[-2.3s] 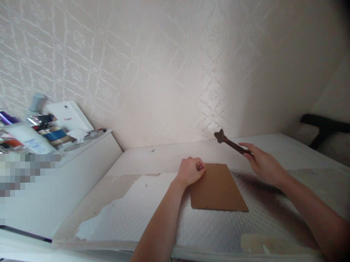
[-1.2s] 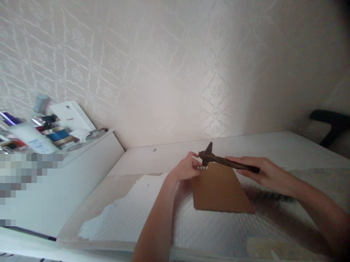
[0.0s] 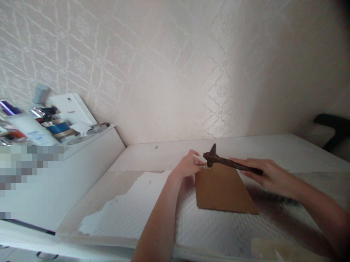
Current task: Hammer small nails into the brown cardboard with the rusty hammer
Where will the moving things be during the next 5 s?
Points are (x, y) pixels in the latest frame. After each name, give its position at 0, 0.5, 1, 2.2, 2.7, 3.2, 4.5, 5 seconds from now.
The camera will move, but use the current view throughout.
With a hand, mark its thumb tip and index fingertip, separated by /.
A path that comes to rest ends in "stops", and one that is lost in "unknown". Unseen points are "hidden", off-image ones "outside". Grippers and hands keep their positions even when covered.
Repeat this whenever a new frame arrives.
left hand: (200, 170)/(200, 157) (201, 170)/(200, 157) (202, 170)/(200, 158) (202, 170)/(201, 158) (201, 170)/(201, 159) (200, 170)/(201, 158) (208, 168)/(209, 160) (208, 168)/(208, 155)

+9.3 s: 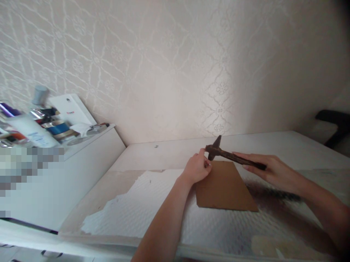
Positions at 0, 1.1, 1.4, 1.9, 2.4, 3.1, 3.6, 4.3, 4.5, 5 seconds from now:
left hand: (210, 166)/(210, 156) (208, 167)/(207, 153) (207, 172)/(205, 152) (208, 176)/(203, 155) stops
right hand: (242, 167)/(231, 154) (240, 169)/(228, 156) (242, 168)/(229, 154) (241, 170)/(228, 157) (240, 170)/(227, 157) (240, 168)/(228, 155) (240, 169)/(228, 156) (239, 169)/(227, 156) (239, 169)/(226, 157) (243, 160)/(234, 147)

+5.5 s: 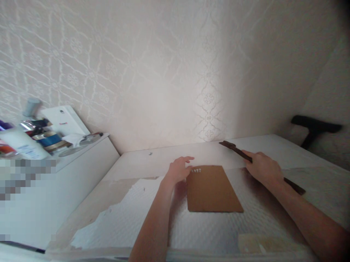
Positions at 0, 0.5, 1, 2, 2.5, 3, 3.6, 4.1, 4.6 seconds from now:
rusty hammer: (245, 156) (237, 158) (233, 154) (233, 154) (233, 154) (233, 154) (236, 156) stops
small silver nail: hidden hidden hidden hidden hidden (156, 147) (185, 148) (204, 164) (204, 169)
left hand: (190, 166)/(194, 160) (188, 154)/(191, 152) (148, 151)/(149, 151) (152, 152)/(152, 151) (154, 152)/(153, 152) (156, 147)/(154, 149) (184, 149)/(185, 150) (202, 165)/(205, 165) (202, 171)/(206, 170)
right hand: (247, 159)/(243, 151) (242, 162)/(239, 156) (230, 164)/(228, 157) (229, 165)/(227, 157) (228, 166)/(226, 158) (229, 166)/(227, 159) (238, 160)/(236, 154) stops

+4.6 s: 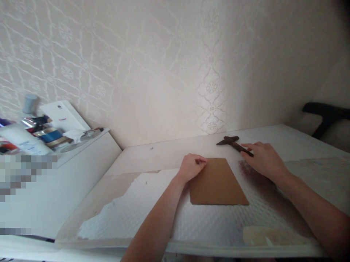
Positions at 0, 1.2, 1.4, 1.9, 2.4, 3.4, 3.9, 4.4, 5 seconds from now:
rusty hammer: (242, 149) (240, 149) (232, 152) (227, 158) stops
left hand: (204, 164)/(208, 163) (204, 165)/(205, 157) stops
right hand: (243, 151)/(240, 146) (243, 154)/(236, 147) (237, 158)/(228, 154) (233, 163)/(222, 157) stops

